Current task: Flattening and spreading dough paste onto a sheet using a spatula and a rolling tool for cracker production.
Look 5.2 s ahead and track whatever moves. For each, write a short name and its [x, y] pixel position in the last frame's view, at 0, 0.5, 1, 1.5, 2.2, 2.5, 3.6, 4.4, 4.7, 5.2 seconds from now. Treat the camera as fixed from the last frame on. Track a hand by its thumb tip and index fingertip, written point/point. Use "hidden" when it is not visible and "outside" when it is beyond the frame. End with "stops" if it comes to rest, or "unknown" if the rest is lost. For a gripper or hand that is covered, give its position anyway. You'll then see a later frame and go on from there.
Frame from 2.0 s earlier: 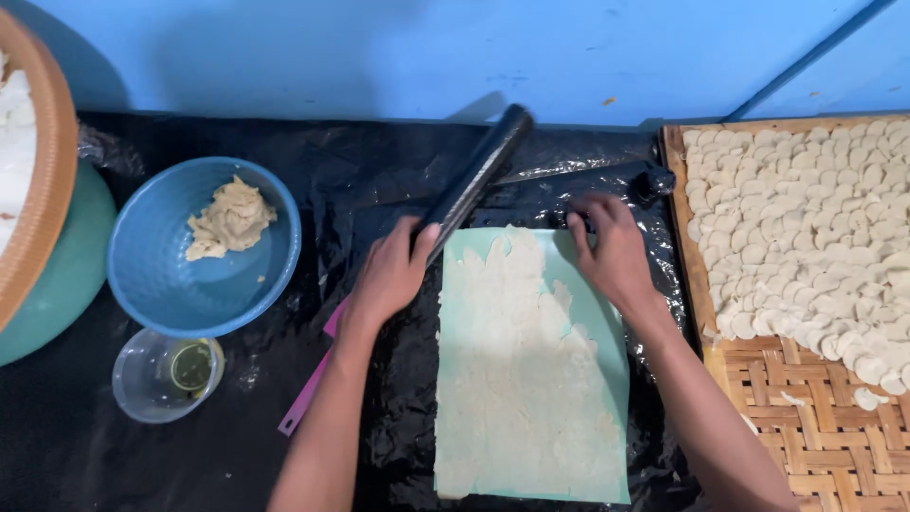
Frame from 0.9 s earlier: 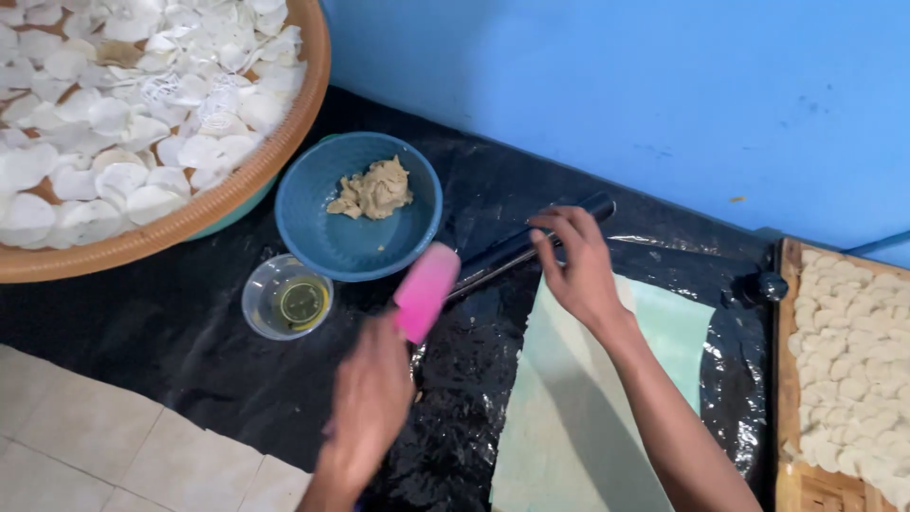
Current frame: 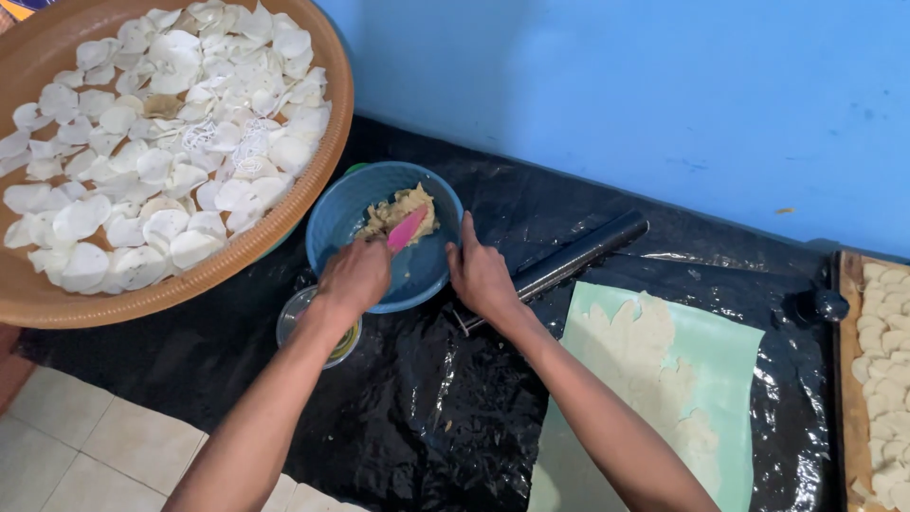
black rolling pin: [555, 269] [555, 269] [555, 269] [555, 269] [555, 269] [555, 269] [590, 323] [591, 341] [587, 318] [594, 315]
pink spatula: [381, 252] [391, 256] [401, 286] [539, 348] [519, 326] [404, 285] [350, 292] stops
small lump of dough: hidden hidden [469, 238] [588, 300] [582, 312] stops
left hand: [381, 253]/[381, 255] [402, 245]/[395, 257] [421, 268]/[413, 303] [550, 352]/[546, 338] [531, 338]/[526, 304] [430, 295]/[418, 265] [529, 335]/[558, 306] [566, 361]/[555, 310] [575, 306]/[551, 260] [561, 335]/[566, 294]
right hand: [450, 247]/[471, 211] [447, 245]/[468, 210] [558, 252]/[552, 232] [795, 372]/[776, 357] [779, 359]/[781, 338] [744, 350]/[733, 316] [619, 317]/[628, 283] [612, 341]/[624, 296] [610, 289]/[620, 251] [626, 301]/[641, 266]

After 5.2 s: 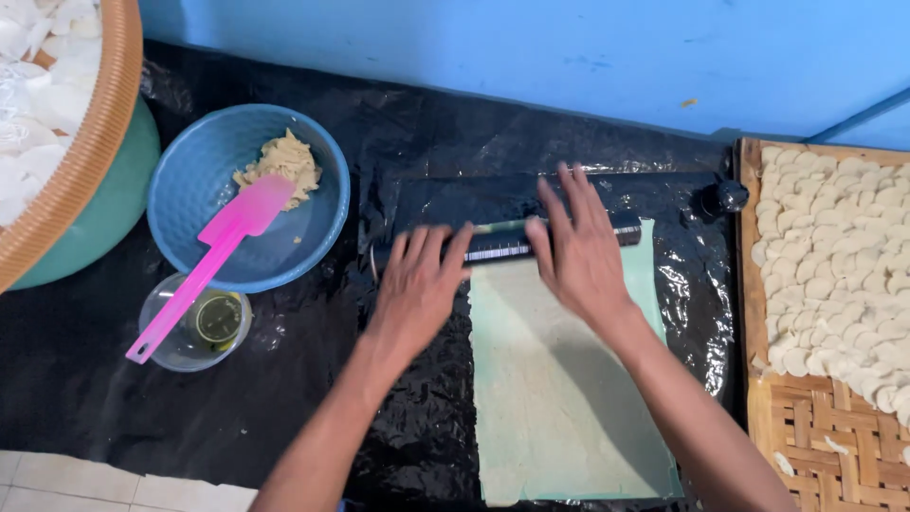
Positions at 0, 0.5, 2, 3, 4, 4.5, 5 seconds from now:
black rolling pin: [505, 243] [506, 243] [502, 194] [444, 167] [446, 165] [450, 165] [457, 155]
thin dough scrap: hidden hidden hidden [482, 209] [483, 176] [516, 244] [518, 241]
left hand: [468, 271]/[467, 225] [490, 243]/[455, 194] [487, 197]/[472, 172] [413, 196]/[384, 209] [415, 194]/[387, 208] [419, 195]/[390, 208] [442, 201]/[425, 153]
right hand: [532, 224]/[546, 182] [521, 216]/[530, 172] [514, 135]/[530, 104] [483, 206]/[481, 198] [496, 167]/[494, 159] [522, 236]/[525, 231] [530, 232]/[527, 223]

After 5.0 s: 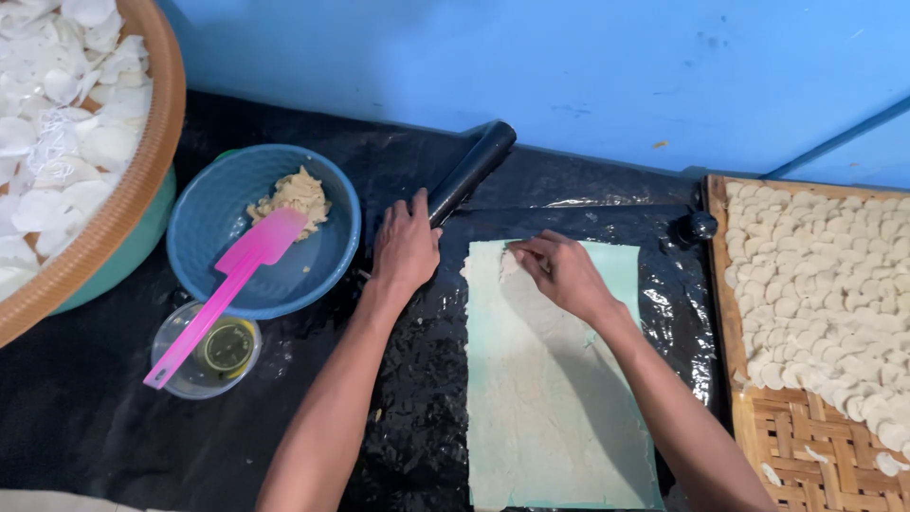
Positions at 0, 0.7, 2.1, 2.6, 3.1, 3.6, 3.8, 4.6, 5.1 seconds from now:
black rolling pin: [452, 189] [510, 260] [502, 262] [500, 220] [513, 205] [491, 200] stops
thin dough scrap: hidden hidden hidden hidden [503, 229] [496, 231] [494, 233] [525, 211] [530, 260]
left hand: [438, 231]/[421, 189] [478, 277]/[488, 243] [506, 256]/[473, 215] [495, 200]/[473, 173] [480, 211]/[453, 203] [468, 199]/[440, 207] [468, 198]/[441, 208] [469, 197]/[441, 207] [482, 213]/[446, 204]
right hand: [520, 256]/[517, 247] [545, 241]/[555, 217] [536, 237]/[551, 198] [539, 159]/[551, 146] [564, 176]/[564, 173] [506, 229]/[507, 219] [500, 227]/[502, 224] [538, 212]/[537, 207] [536, 258]/[533, 251]

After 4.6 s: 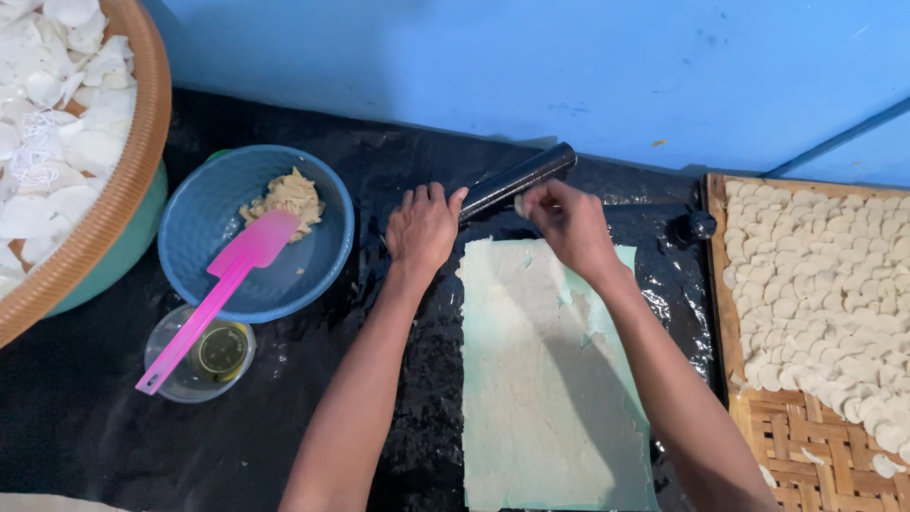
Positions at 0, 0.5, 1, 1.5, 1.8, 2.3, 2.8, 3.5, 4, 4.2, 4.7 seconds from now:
black rolling pin: [486, 193] [484, 194] [526, 249] [524, 278] [524, 240] [517, 248] [524, 224] [515, 225] stops
pink spatula: [223, 290] [223, 290] [223, 290] [223, 290] [223, 290] [223, 290] [223, 290] [200, 285] [194, 266] [203, 264] [253, 256]
thin dough scrap: [520, 206] [525, 256] hidden hidden hidden hidden hidden hidden hidden hidden hidden
left hand: [464, 193]/[436, 202] [476, 208]/[440, 200] [505, 273]/[496, 231] [513, 314]/[501, 262] [518, 225]/[489, 187] [517, 242]/[483, 200] [458, 233]/[434, 199] [218, 271]/[218, 259] [220, 249]/[222, 244] [226, 250]/[228, 246] [274, 240]/[266, 248]
right hand: [533, 208]/[533, 203] [531, 254]/[529, 247] [591, 228]/[589, 216] [567, 293]/[583, 247] [565, 212]/[574, 178] [555, 227]/[567, 189] [562, 168]/[568, 169] [486, 187]/[490, 184] [315, 245]/[334, 227] [320, 243]/[332, 229] [320, 240]/[329, 227]

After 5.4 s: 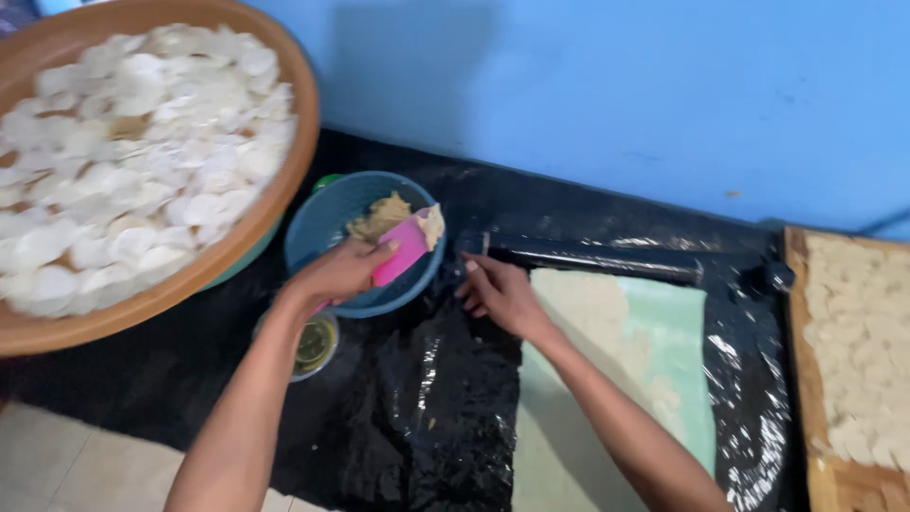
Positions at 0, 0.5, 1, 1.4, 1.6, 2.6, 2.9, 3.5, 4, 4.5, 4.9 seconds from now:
black rolling pin: [594, 259] [594, 259] [594, 259] [595, 243] [609, 238] [634, 325] [620, 335] [615, 370] [616, 338] [612, 335] [619, 353]
pink spatula: [370, 274] [567, 333] [573, 341] [480, 282] [483, 287] [511, 303] stops
dollop of dough: [431, 225] [666, 299] [700, 317] [695, 296] stops
left hand: [398, 249]/[379, 285] [582, 334]/[573, 334] [588, 358]/[593, 321] [485, 300]/[473, 264] [486, 307]/[473, 276] [627, 343]/[622, 292] [611, 365]/[601, 305] [607, 402]/[602, 355] [626, 343]/[602, 292] [625, 326]/[600, 278] [628, 365]/[604, 313]
right hand: [474, 264]/[464, 253] [666, 271]/[668, 234] [665, 262]/[667, 229] [644, 271]/[649, 229] [663, 267]/[672, 232] [690, 335]/[710, 325] [677, 358]/[707, 316] [673, 411]/[689, 373] [663, 344]/[694, 306] [654, 327]/[679, 291] [652, 368]/[680, 328]

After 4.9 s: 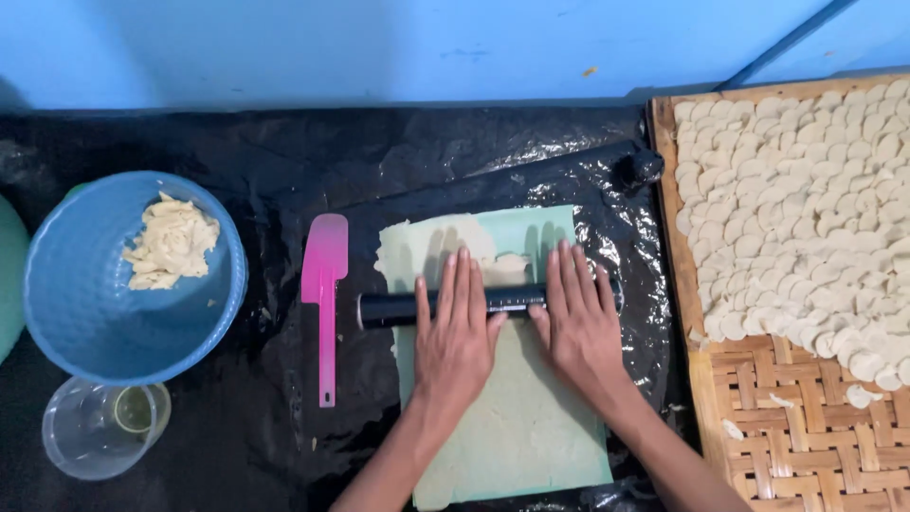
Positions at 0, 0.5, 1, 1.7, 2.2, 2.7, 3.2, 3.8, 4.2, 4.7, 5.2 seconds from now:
black rolling pin: [491, 303] [486, 240] [495, 221] [494, 255] [488, 285] [493, 237] [501, 277] [490, 300] [494, 297] [507, 351] [498, 286]
left hand: [507, 309]/[471, 256] [502, 181]/[455, 128] [492, 247]/[494, 202] [503, 254]/[470, 201] [499, 311]/[470, 258] [500, 203]/[463, 150] [509, 267]/[481, 214] [497, 304]/[463, 250] [501, 300]/[468, 248] [502, 390]/[485, 337] [508, 252]/[468, 196]
right hand: [532, 303]/[556, 251] [527, 174]/[544, 127] [550, 110]/[552, 109] [535, 232]/[545, 186] [529, 291]/[550, 236] [525, 194]/[545, 143] [545, 243]/[562, 195] [545, 284]/[564, 232] [547, 288]/[570, 235] [557, 381]/[571, 331] [541, 247]/[551, 198]

